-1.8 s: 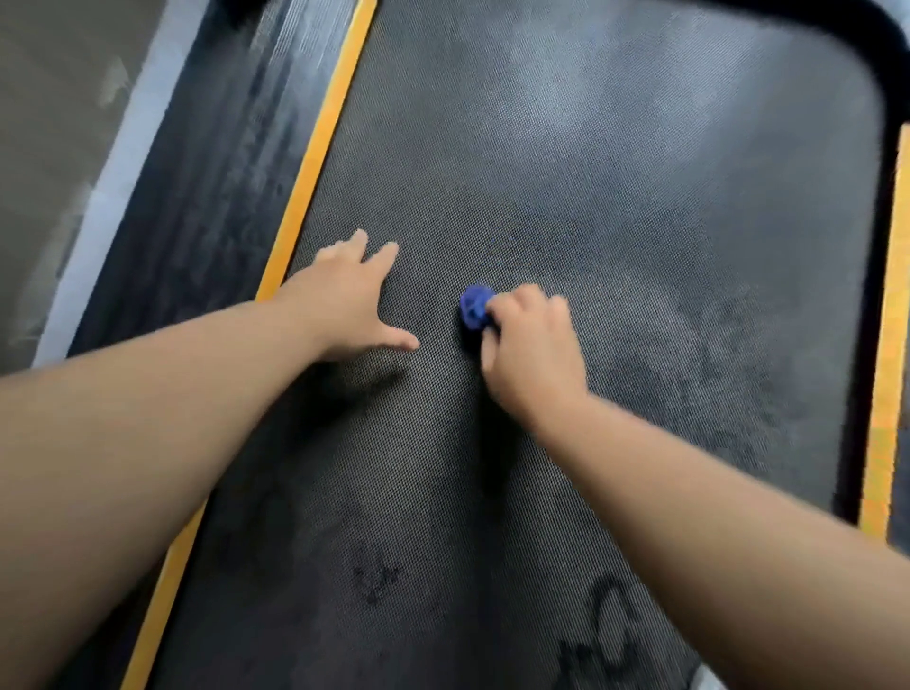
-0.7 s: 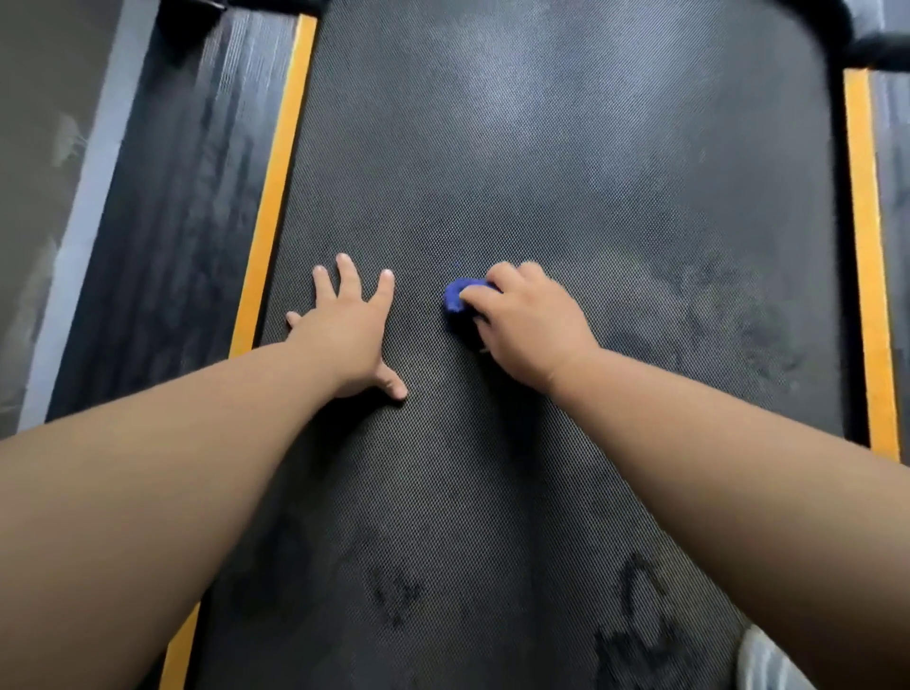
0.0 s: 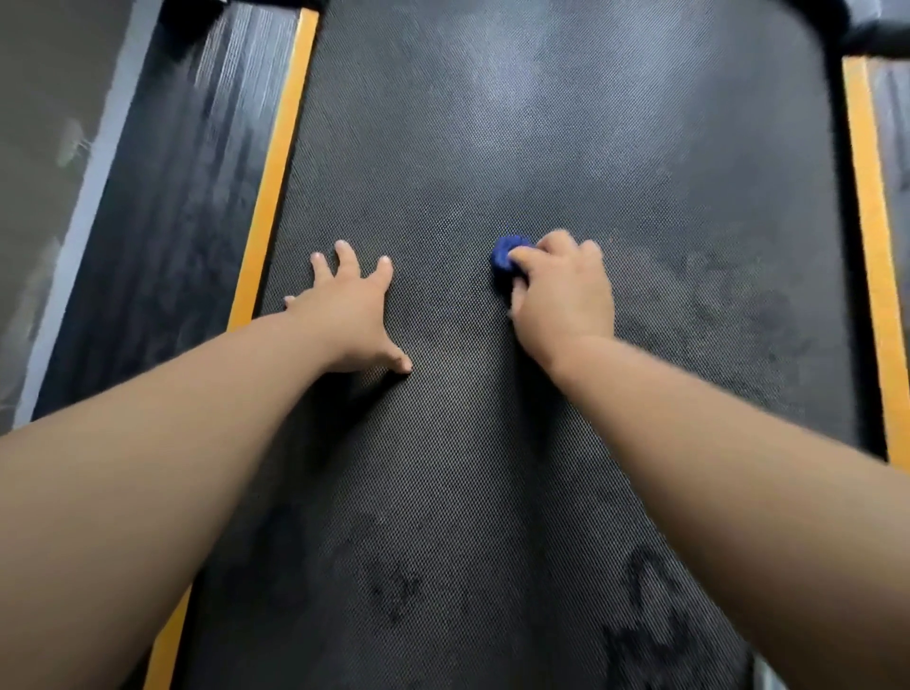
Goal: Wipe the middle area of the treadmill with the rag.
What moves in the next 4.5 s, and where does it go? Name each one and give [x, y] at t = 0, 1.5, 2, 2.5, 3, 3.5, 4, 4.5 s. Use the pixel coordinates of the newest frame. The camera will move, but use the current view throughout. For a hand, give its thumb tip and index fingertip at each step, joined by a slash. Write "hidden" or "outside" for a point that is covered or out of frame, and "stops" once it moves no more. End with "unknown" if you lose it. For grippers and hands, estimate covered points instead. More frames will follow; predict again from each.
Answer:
blue rag: [516, 256] [541, 313] [555, 325] [580, 329] [601, 323] [609, 318] [635, 268] [660, 244]
left hand: [416, 377]/[386, 252] [452, 388]/[427, 252] [486, 382]/[445, 246] [516, 396]/[494, 255] [519, 396]/[494, 255] [538, 391]/[496, 255] [534, 391]/[497, 255] [527, 383]/[492, 252]
right hand: [519, 274]/[517, 266] [541, 334]/[545, 321] [550, 349]/[556, 330] [582, 343]/[578, 331] [604, 331]/[608, 313] [615, 332]/[622, 306] [635, 272]/[640, 255] [659, 247]/[666, 218]

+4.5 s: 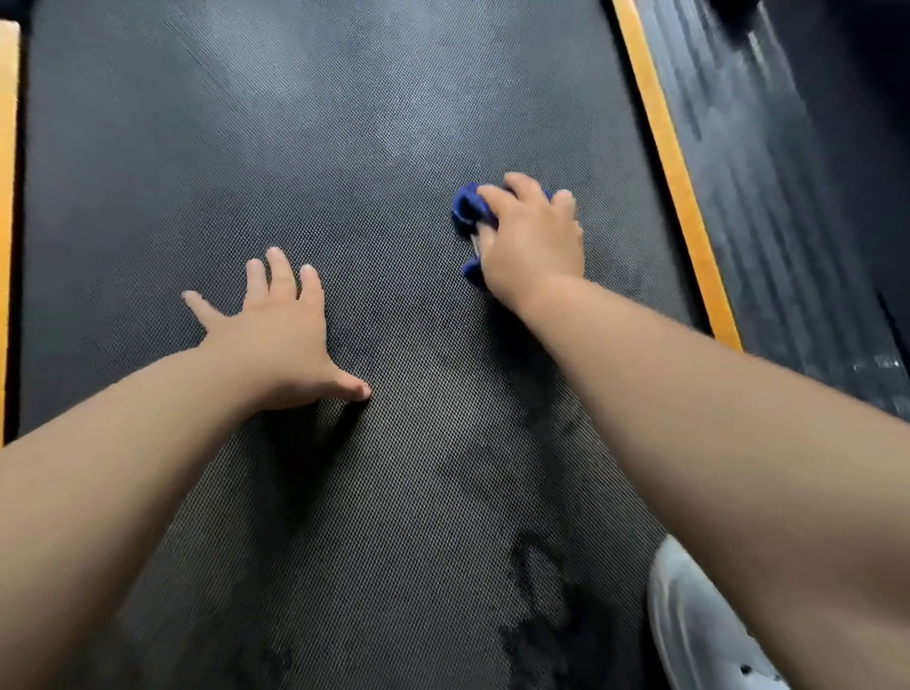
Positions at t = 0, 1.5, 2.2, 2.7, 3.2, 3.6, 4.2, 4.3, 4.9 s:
blue rag: [478, 213] [567, 338] [595, 222] [626, 289] [593, 365] [587, 262] [594, 270] [597, 269] [588, 191]
left hand: [373, 395]/[305, 260] [566, 376]/[585, 342] [588, 230]/[596, 208] [619, 243]/[628, 191] [496, 272]/[490, 204] [491, 277]/[493, 208] [497, 274]/[496, 205] [499, 275]/[495, 203] [509, 279]/[502, 153]
right hand: [474, 217]/[478, 185] [685, 273]/[710, 210] [692, 270]/[709, 209] [686, 265]/[696, 214] [595, 356]/[588, 329] [572, 267]/[606, 216] [603, 287]/[605, 271] [614, 284]/[608, 268] [617, 205]/[601, 182]

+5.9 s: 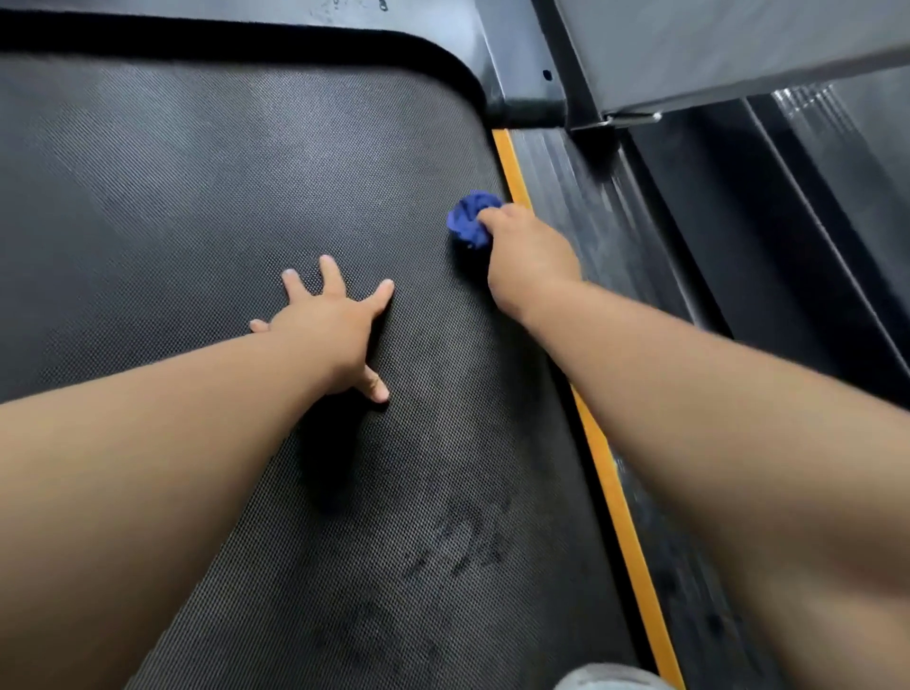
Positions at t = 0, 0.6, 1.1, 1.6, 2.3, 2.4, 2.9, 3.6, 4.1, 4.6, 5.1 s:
blue rag: [478, 221] [515, 384] [503, 348] [516, 418] [513, 410] [522, 408] [478, 384] [451, 322] [455, 274] [477, 337] [525, 379]
left hand: [392, 405]/[394, 279] [394, 407]/[395, 279] [382, 458]/[367, 337] [384, 460]/[370, 339] [378, 455]/[363, 339] [377, 459]/[362, 366] [340, 571]/[346, 457] [352, 562]/[342, 416] [348, 565]/[335, 413] [348, 564]/[335, 414] [350, 555]/[337, 409]
right hand: [499, 245]/[485, 231] [529, 429]/[507, 376] [495, 396]/[502, 374] [500, 456]/[508, 438] [517, 462]/[509, 414] [520, 443]/[522, 405] [488, 395]/[489, 366] [444, 368]/[445, 354] [459, 310]/[456, 293] [497, 377]/[481, 347] [539, 441]/[537, 391]

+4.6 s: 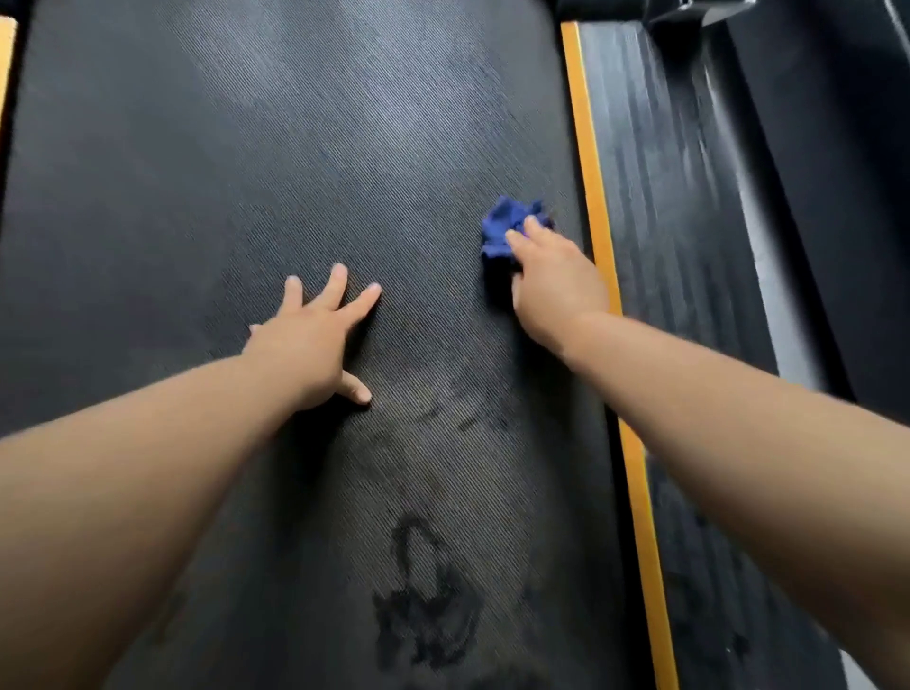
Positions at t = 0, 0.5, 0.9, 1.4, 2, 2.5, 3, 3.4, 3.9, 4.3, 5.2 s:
blue rag: [512, 229] [552, 271] [589, 339] [596, 291] [590, 344] [598, 370] [584, 367] [548, 326] [531, 326] [523, 337] [503, 349]
left hand: [373, 407]/[375, 283] [375, 399]/[377, 277] [575, 389]/[555, 300] [598, 325]/[586, 288] [588, 375]/[581, 326] [597, 406]/[584, 364] [574, 401]/[570, 360] [524, 343]/[541, 311] [520, 355]/[523, 315] [504, 353]/[519, 317] [473, 348]/[497, 321]
right hand: [525, 268]/[516, 242] [557, 328]/[563, 288] [634, 422]/[636, 357] [641, 398]/[645, 335] [643, 399]/[646, 337] [643, 397]/[644, 336] [629, 419]/[621, 373] [626, 421]/[615, 365] [611, 423]/[597, 366] [600, 415]/[588, 365] [583, 412]/[577, 350]

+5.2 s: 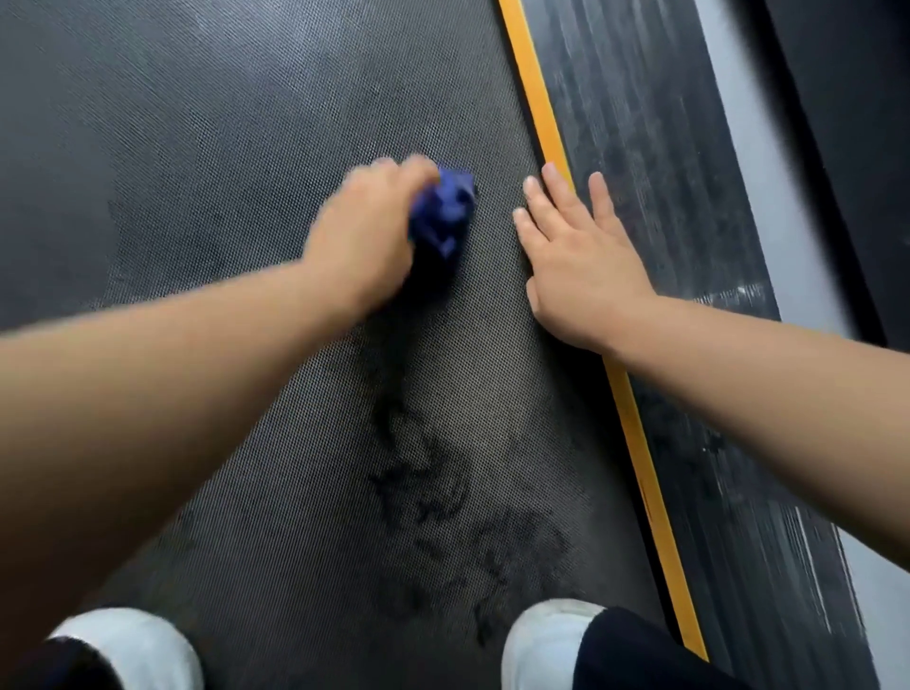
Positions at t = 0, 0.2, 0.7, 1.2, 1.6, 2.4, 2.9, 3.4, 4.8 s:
blue rag: [441, 211] [450, 287] [429, 294] [408, 312] [385, 253] [319, 203] [319, 205] [276, 206] [210, 265]
left hand: [408, 216]/[427, 180] [416, 312]/[437, 284] [397, 322]/[411, 295] [374, 339]/[392, 312] [353, 280]/[371, 249] [284, 378]/[234, 273] [255, 376]/[177, 279] [220, 376]/[119, 301] [175, 407]/[47, 362]
right hand: [539, 260]/[523, 195] [523, 268]/[500, 200] [513, 269]/[495, 196] [481, 256]/[454, 182] [472, 245]/[446, 185] [338, 215]/[323, 181] [323, 219]/[326, 197] [280, 218]/[281, 192] [218, 284]/[225, 255]

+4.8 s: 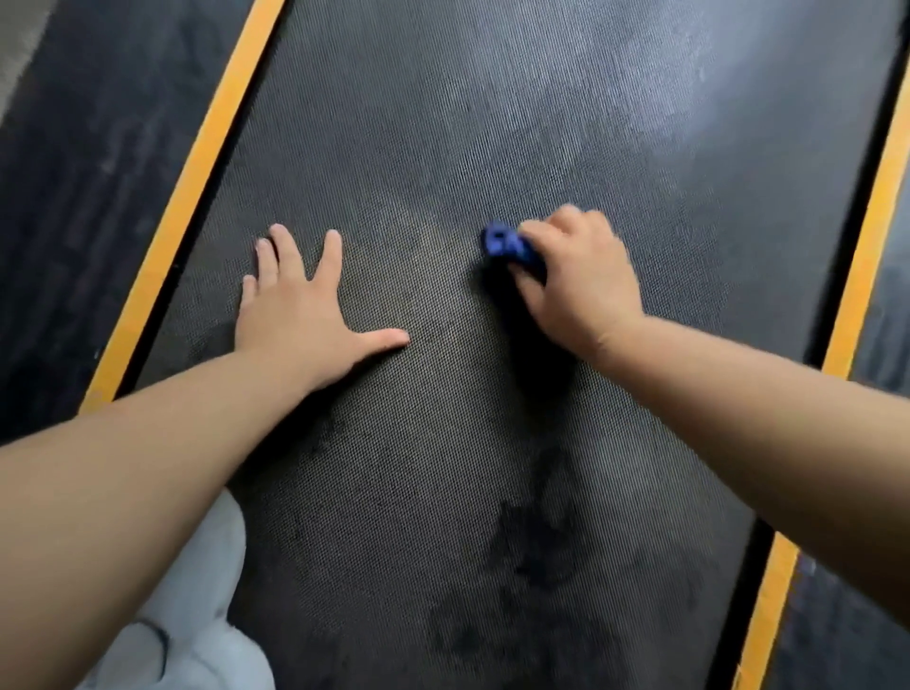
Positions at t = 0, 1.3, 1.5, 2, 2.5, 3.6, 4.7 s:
blue rag: [510, 246] [478, 250] [452, 279] [434, 282] [447, 240] [352, 264] [378, 204]
left hand: [411, 335]/[329, 227] [409, 334]/[335, 228] [393, 331]/[333, 227] [355, 341]/[334, 232] [356, 344]/[335, 233] [289, 380]/[289, 247] [245, 360]/[187, 194]
right hand: [510, 266]/[522, 246] [480, 260]/[493, 242] [452, 292]/[472, 276] [435, 298]/[453, 278] [448, 265]/[431, 221] [372, 278]/[364, 268] [395, 209]/[402, 175]

